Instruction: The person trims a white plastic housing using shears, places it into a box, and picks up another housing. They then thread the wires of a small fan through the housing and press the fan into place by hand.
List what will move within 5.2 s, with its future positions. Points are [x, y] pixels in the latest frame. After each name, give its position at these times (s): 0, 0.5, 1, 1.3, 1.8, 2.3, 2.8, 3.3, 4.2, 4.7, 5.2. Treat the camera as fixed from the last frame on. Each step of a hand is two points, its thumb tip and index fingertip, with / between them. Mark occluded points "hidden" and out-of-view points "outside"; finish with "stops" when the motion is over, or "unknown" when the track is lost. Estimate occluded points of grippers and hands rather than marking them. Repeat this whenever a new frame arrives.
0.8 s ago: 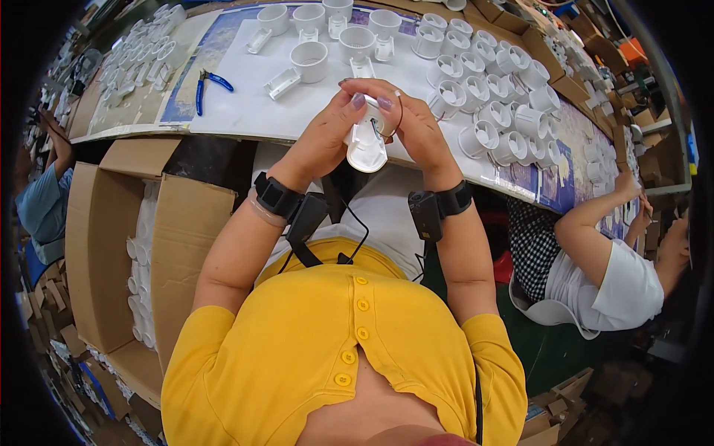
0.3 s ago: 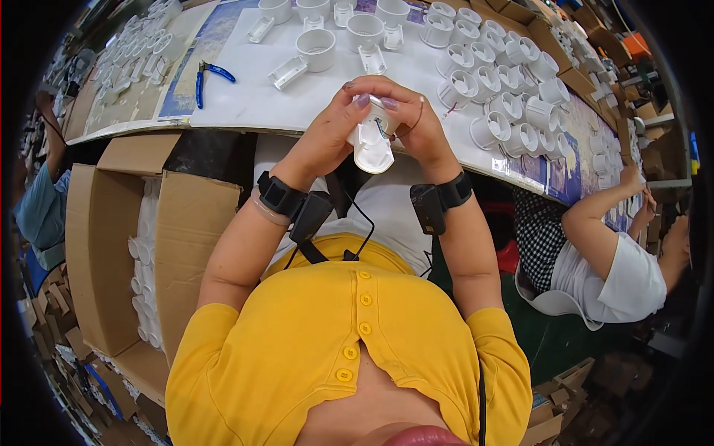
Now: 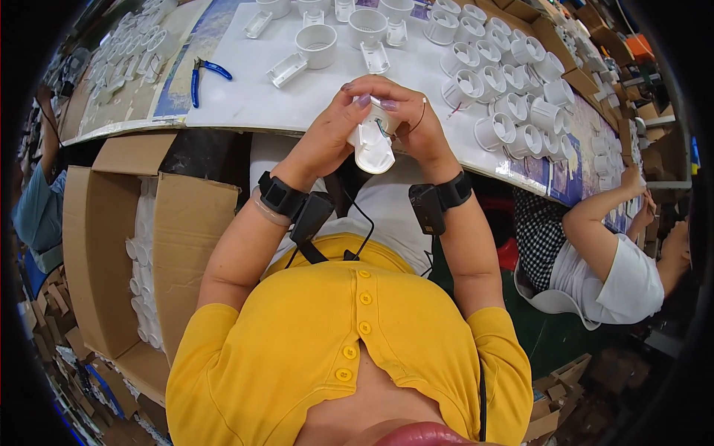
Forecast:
white plastic housing with red and black wires: [373, 135] [361, 115] [356, 119] [352, 119] [356, 123] [356, 127] [351, 126] [356, 125] [354, 125] [354, 132] [337, 118]
left hand: [359, 94]/[377, 89] [352, 84]/[365, 67] [344, 84]/[365, 78] [342, 83]/[362, 80] [345, 95]/[365, 91] [372, 146]/[359, 89] [372, 140]/[359, 94] [370, 143]/[361, 94] [372, 144]/[341, 87] [369, 149]/[353, 96] [365, 135]/[331, 85]
right hand: [386, 108]/[349, 95] [421, 125]/[393, 105] [392, 123]/[367, 117] [380, 120]/[357, 115] [368, 97]/[363, 93] [372, 88]/[365, 86] [401, 83]/[390, 73] [372, 85]/[360, 80] [366, 107]/[351, 89] [365, 101]/[362, 98] [377, 81]/[356, 78]

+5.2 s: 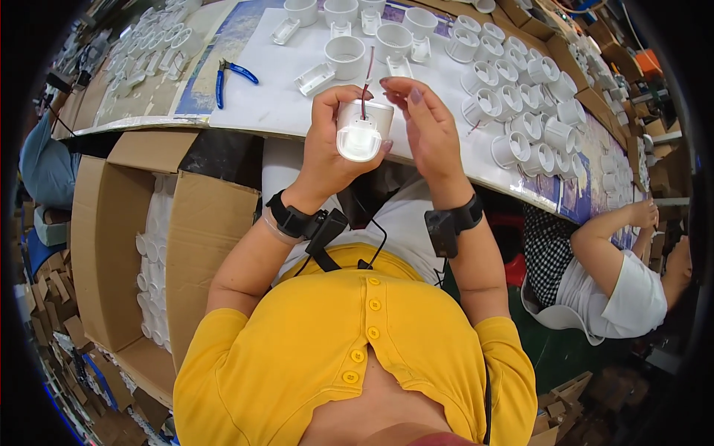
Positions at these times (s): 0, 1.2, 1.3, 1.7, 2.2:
white plastic housing with red and black wires: [364, 128] [406, 111] [398, 122] [401, 118] [375, 101]
left hand: [390, 146]/[360, 95] [394, 119]/[384, 72] [382, 103]/[385, 69] [366, 84]/[380, 70] [347, 69]/[364, 53]
right hand: [404, 95]/[384, 90] [430, 88]/[407, 77] [436, 90]/[409, 80] [435, 89]/[409, 76] [365, 141]/[394, 65]

